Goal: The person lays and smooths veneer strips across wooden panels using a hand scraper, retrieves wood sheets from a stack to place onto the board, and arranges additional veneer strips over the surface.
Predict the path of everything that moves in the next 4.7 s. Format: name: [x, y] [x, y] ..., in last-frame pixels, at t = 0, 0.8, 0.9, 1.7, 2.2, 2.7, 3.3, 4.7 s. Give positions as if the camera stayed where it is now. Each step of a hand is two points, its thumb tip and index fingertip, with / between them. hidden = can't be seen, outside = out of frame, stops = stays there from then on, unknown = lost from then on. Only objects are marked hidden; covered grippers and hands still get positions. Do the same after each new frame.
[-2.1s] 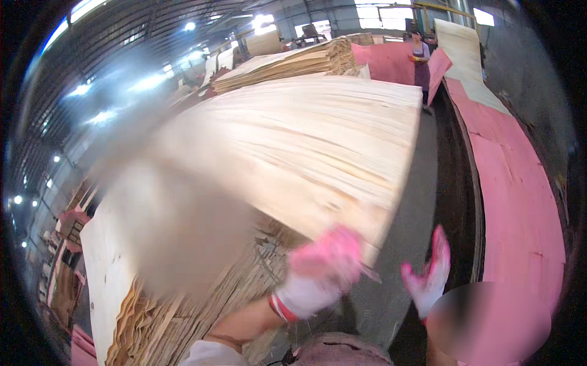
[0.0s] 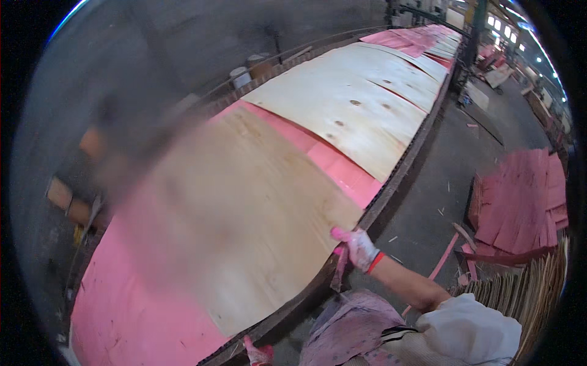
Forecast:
tan wood veneer sheet: [238, 220] [274, 191] [278, 189] [283, 215] stops
hand scraper: [340, 268] [368, 223] [375, 231] outside hidden hidden hidden hidden
left hand: [245, 337]/[255, 335] [275, 292]/[276, 293] [274, 290]/[274, 293] [316, 264]/[316, 267] [333, 283]/[335, 282] outside outside outside
right hand: [336, 230]/[334, 229] [371, 190]/[361, 193] [367, 195]/[359, 198] [438, 288]/[437, 291] unknown

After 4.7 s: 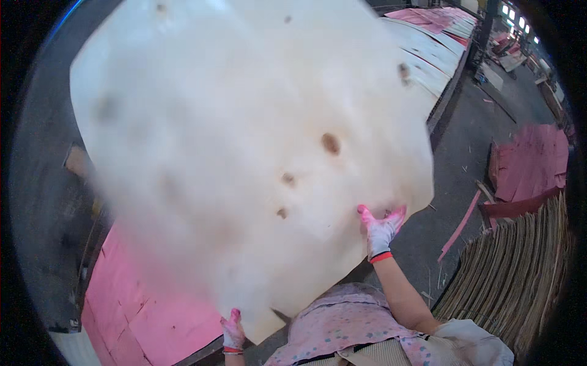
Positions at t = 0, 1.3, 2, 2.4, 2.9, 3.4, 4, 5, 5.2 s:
pale knotted wood veneer sheet: [248, 151] [210, 222] [240, 221] [243, 202] hidden hidden hidden hidden hidden
wide pink veneer sheet: [536, 162] [536, 162] [536, 162] [536, 162] [536, 162] [536, 162] [536, 162] [540, 154] [538, 150]
left hand: [229, 312]/[235, 308] [185, 319]/[174, 318] [223, 299]/[209, 291] [258, 276]/[253, 261] [358, 247]/[359, 237] [394, 226]/[392, 223] [430, 153]/[430, 157] [460, 119]/[456, 125] [474, 115]/[472, 118]
right hand: [366, 209]/[397, 203] [322, 259]/[324, 258] [320, 243]/[325, 249] [361, 263]/[363, 268] [385, 352]/[382, 353] [429, 290]/[430, 293] [482, 212]/[481, 217] [551, 177]/[552, 180] [545, 175]/[546, 176]

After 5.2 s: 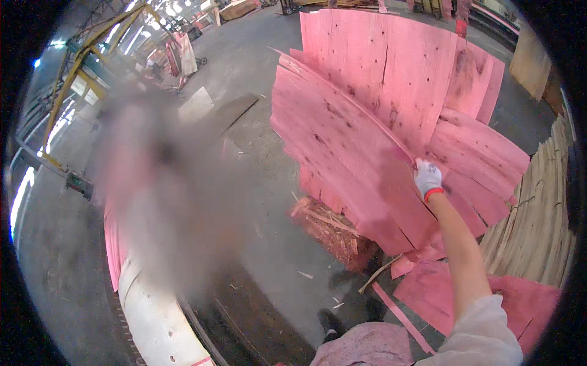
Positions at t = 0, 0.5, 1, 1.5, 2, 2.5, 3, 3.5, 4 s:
wide pink veneer sheet: [349, 154] [290, 157] [264, 180] [219, 152] [127, 179] [83, 281] [130, 324] [135, 330] [136, 321]
hand scraper: hidden hidden hidden hidden hidden hidden [137, 293] [158, 316] [155, 317]
left hand: outside [242, 243]/[245, 234] [248, 186]/[250, 190] [228, 171]/[230, 174] [141, 181]/[144, 183] [90, 315]/[91, 311] [164, 356]/[164, 354] outside outside
right hand: [416, 169]/[418, 163] [381, 232]/[382, 231] [344, 273]/[347, 265] [333, 274]/[336, 262] [249, 204]/[245, 192] [127, 240]/[119, 239] [140, 300]/[139, 296] [145, 306]/[148, 306] [146, 313]/[148, 311]

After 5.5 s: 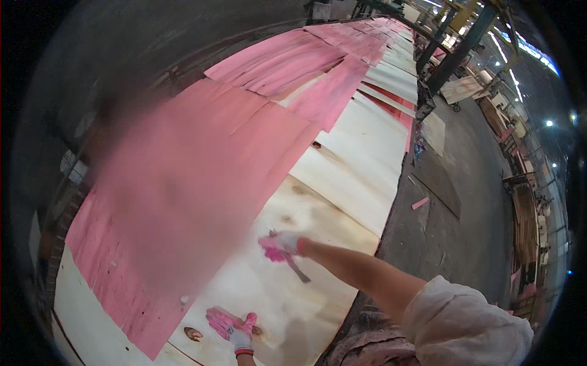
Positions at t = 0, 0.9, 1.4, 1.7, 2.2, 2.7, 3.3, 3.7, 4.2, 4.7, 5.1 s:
wide pink veneer sheet with dark spots: [469, 361] [469, 361] [469, 361] [479, 350] [485, 356] [474, 340] [487, 294] [498, 299] outside hidden hidden
hand scraper: [293, 265] hidden hidden hidden hidden outside outside outside outside outside outside
left hand: [252, 316]/[216, 310] [370, 280]/[369, 265] [390, 345]/[385, 342] [401, 343]/[395, 341] [408, 365]/[404, 355] outside [459, 353]/[455, 345] outside/[457, 365] unknown
right hand: [259, 242]/[267, 248] [383, 333]/[381, 328] outside outside outside outside outside outside/[442, 364] outside outside outside

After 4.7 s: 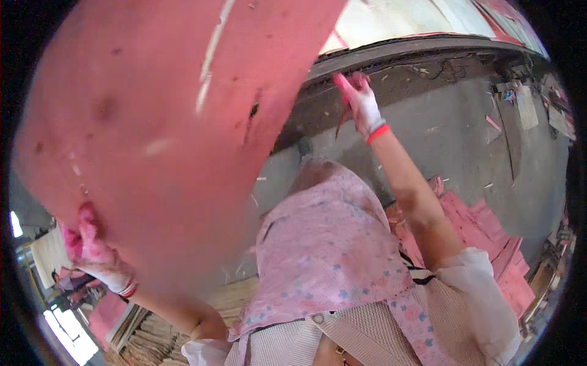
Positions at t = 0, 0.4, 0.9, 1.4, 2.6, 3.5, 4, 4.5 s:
wide pink veneer sheet with dark spots: [165, 128] [120, 53] [112, 50] [150, 19] [174, 32] [425, 17] stops
hand scraper: [344, 117] [227, 83] [186, 70] [157, 63] [214, 29] [203, 34] hidden hidden
left hand: [84, 217]/[76, 200] [58, 238]/[56, 232] [39, 168]/[44, 167] unknown
right hand: [339, 78]/[344, 82] [224, 61]/[220, 66] [181, 89]/[185, 96] [168, 39]/[168, 43] [217, 6]/[217, 9] [211, 12]/[205, 18] [197, 92]/[198, 99] [198, 130]/[203, 134]

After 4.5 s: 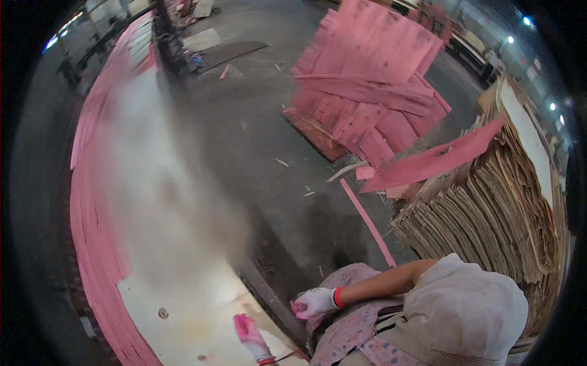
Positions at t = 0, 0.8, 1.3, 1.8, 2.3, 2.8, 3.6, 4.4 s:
narrow pink veneer strip: [362, 90] [362, 90] [362, 90] [360, 93] [347, 104] [312, 122] [283, 149] [242, 248]
hand scraper: hidden [388, 210] [400, 192] hidden hidden hidden [321, 129] [272, 204]
left hand: [247, 320]/[237, 316] [265, 290]/[267, 293] [254, 221]/[254, 225] [276, 223]/[275, 227] [301, 186]/[296, 190] [316, 120]/[313, 128] [278, 232]/[260, 238] outside
right hand: [300, 315]/[302, 310] [399, 183]/[403, 191] [412, 171]/[411, 177] [406, 105]/[421, 112] [385, 107]/[388, 106] [341, 127]/[340, 124] [322, 109]/[314, 119] [257, 193]/[251, 188]

